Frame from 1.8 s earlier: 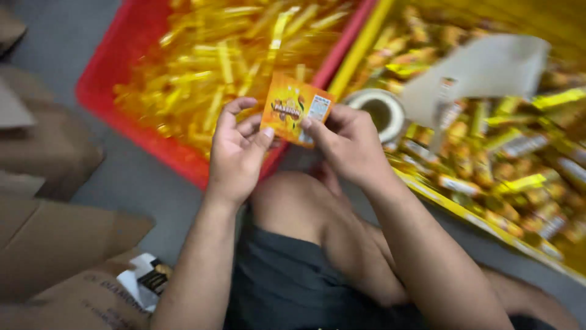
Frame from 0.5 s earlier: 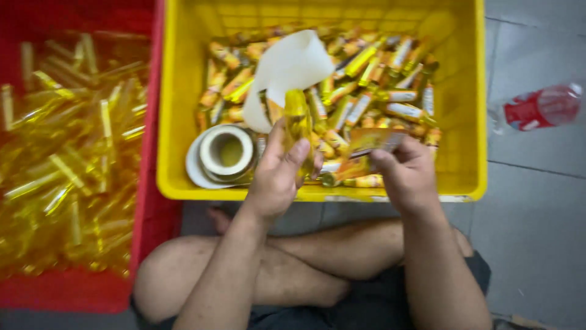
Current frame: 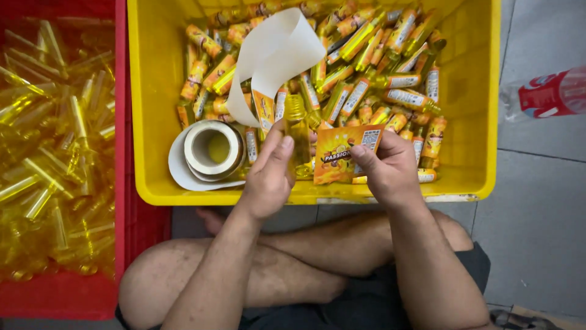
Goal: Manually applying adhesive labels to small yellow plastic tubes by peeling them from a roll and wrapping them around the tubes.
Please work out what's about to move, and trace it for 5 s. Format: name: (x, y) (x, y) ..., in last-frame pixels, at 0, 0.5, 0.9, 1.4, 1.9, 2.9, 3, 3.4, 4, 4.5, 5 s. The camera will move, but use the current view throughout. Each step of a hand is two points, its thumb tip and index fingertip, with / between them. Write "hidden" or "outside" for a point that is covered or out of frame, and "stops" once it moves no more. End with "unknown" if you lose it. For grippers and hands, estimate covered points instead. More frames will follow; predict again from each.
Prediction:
yellow plastic tube: (298, 136) (308, 136) (313, 136) (315, 136) (317, 140) (315, 156) (312, 161) (328, 155) (328, 179) (310, 156) (303, 161)
orange adhesive label: (346, 154) (344, 153) (343, 155) (343, 153) (344, 154) (332, 167) (327, 170) (343, 164) (334, 184) (320, 160) (313, 166)
left hand: (286, 140)/(301, 118) (292, 142)/(301, 119) (304, 143)/(314, 115) (303, 147)/(314, 119) (304, 148)/(320, 118) (305, 162)/(330, 133) (286, 147)/(331, 128) (332, 200)/(335, 131) (330, 214)/(338, 163) (325, 182)/(323, 139) (309, 167)/(309, 139)
right hand: (358, 146)/(355, 144) (353, 148)/(354, 146) (352, 151)/(352, 146) (352, 149)/(352, 145) (351, 149)/(351, 146) (353, 151)/(353, 165) (348, 156)/(349, 170) (364, 148)/(359, 160) (349, 163)/(354, 175) (323, 159)/(331, 160) (313, 172)/(322, 143)

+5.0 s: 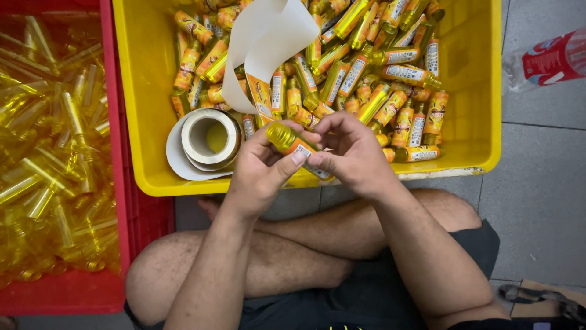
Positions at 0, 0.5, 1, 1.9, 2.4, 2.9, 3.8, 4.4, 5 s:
yellow plastic tube: (299, 150) (321, 110) hidden hidden (358, 105) stops
orange adhesive label: (306, 156) (329, 111) hidden hidden hidden hidden (365, 99) stops
yellow plastic tube: hidden hidden hidden hidden (382, 99) (383, 98) (364, 140) (386, 136) (367, 116)
orange adhesive label: hidden hidden hidden hidden hidden (291, 111) (315, 131) (338, 101) (316, 138)
label roll with trailing white backing strip: (210, 138) (210, 138) (210, 138) (210, 138) (210, 138) (221, 141) (236, 147) (231, 143) (231, 143)
left hand: (302, 157)/(301, 127) (298, 139)/(267, 100) (93, 217)/(78, 213) (85, 216)/(63, 204) (296, 151)/(279, 131) (292, 130)/(287, 116) (323, 156)/(336, 147) (268, 115)/(299, 119) (312, 148)/(310, 125)
right hand: (308, 161)/(317, 131) (333, 128)/(342, 101) (151, 194)/(143, 182) (64, 209)/(49, 191) (380, 103)/(376, 88) (379, 102)/(379, 86) (339, 147)/(334, 144) (350, 134)/(349, 131) (362, 113)/(350, 108)

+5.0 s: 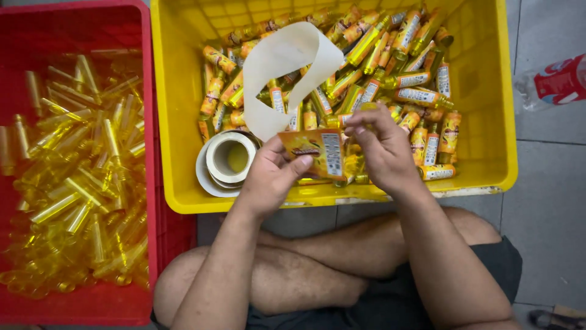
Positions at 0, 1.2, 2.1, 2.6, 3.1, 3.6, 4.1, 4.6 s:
yellow plastic tube: (361, 133) (296, 140) (302, 148) (304, 147) (304, 148) (306, 150) (309, 160) (308, 171)
orange adhesive label: (313, 153) (346, 155) (335, 164) (335, 163) (335, 162) (333, 163) (326, 172) (329, 186)
left hand: (309, 162)/(308, 141) (295, 143)/(307, 122) (293, 144)/(315, 121) (295, 142)/(319, 126) (295, 143)/(320, 128) (293, 151)/(320, 135) (293, 158)/(324, 140) (321, 230)/(325, 150)
right hand: (357, 130)/(345, 126) (353, 154)/(352, 146) (336, 154)/(340, 148) (337, 154)/(341, 147) (335, 153)/(339, 145) (337, 156)/(339, 147) (349, 148)/(343, 158) (354, 155)/(348, 172)

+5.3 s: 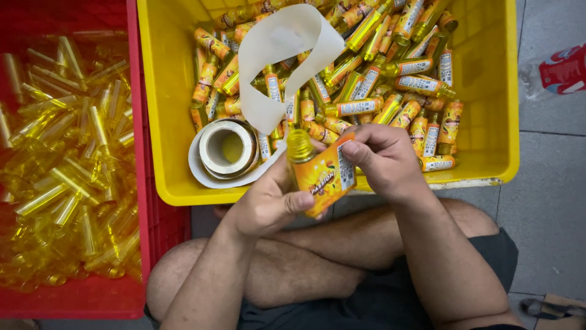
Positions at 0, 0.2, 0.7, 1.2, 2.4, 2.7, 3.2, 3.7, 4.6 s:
yellow plastic tube: (307, 171) (315, 177) (318, 188) (314, 190) (303, 171) (287, 162) (289, 149) (324, 128) hidden
orange adhesive label: (326, 178) (327, 183) (327, 193) (320, 196) (309, 177) (298, 169) (299, 151) (333, 129) hidden
left hand: (313, 201)/(327, 145) (318, 212)/(327, 145) (319, 219)/(321, 163) (315, 217)/(321, 174) (309, 185)/(310, 147) (290, 160)/(287, 147) (281, 143)/(273, 141) (303, 129)/(296, 122) (92, 204)/(92, 193)
right hand: (347, 146)/(349, 161) (347, 147)/(349, 166) (341, 156)/(345, 175) (330, 164)/(333, 177) (302, 168)/(315, 150) (321, 153)/(311, 133) (307, 167)/(304, 134) (343, 125)/(334, 122) (90, 180)/(107, 173)

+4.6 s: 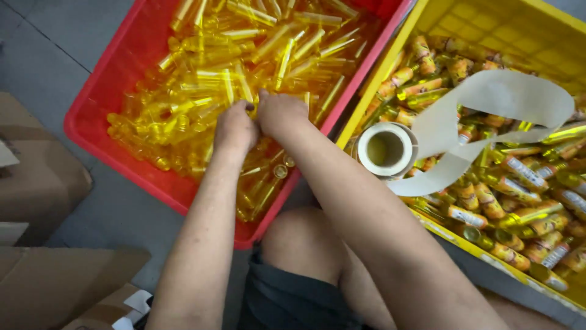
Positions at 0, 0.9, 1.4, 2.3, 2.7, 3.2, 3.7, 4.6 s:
yellow plastic tube: hidden (501, 209) (490, 197) (459, 179) (465, 195) (461, 207) (426, 158) (479, 174)
orange adhesive label: hidden hidden hidden (489, 175) (483, 187) (481, 200) outside (523, 214)
label roll with trailing white backing strip: (385, 149) (385, 149) (385, 149) (419, 163) (439, 171) (440, 175) (417, 166) (491, 185)
left hand: (252, 123)/(253, 113) (492, 237)/(500, 196) (490, 219)/(494, 192) (469, 201)/(455, 183) (474, 216)/(467, 198) (465, 226)/(463, 208) (429, 179)/(418, 152) (496, 211)/(493, 192)
right hand: (264, 103)/(270, 104) (499, 217)/(514, 196) (503, 202)/(511, 184) (488, 205)/(505, 191) (473, 208)/(480, 199) (473, 221)/(474, 211) outside (560, 244)/(526, 202)

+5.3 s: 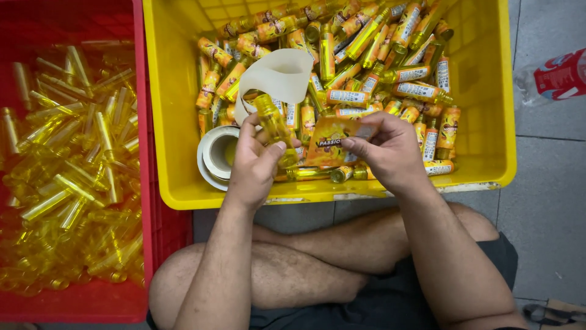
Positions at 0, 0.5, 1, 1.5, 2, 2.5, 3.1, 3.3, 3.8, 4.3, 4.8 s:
yellow plastic tube: (277, 130) (291, 133) (298, 139) (301, 145) (302, 146) (303, 146) (304, 149) (305, 150) (308, 152) (311, 157) (304, 156)
orange adhesive label: (337, 142) (336, 152) (335, 156) (331, 159) (331, 158) (330, 158) (329, 159) (328, 160) (329, 162) stops
left hand: (281, 147)/(272, 112) (291, 140)/(296, 103) (294, 144)/(303, 106) (292, 144)/(315, 116) (291, 144)/(315, 120) (291, 146)/(316, 123) (292, 149)/(321, 128) (294, 151)/(323, 129) (328, 202)/(323, 128) (321, 178)/(327, 134) (307, 166)/(317, 126)
right hand: (348, 146)/(356, 133) (345, 148)/(345, 141) (343, 152)/(345, 145) (337, 152)/(342, 147) (337, 151)/(341, 146) (336, 152)/(340, 147) (333, 153)/(339, 149) (333, 153)/(339, 151) (351, 143)/(350, 152) stops

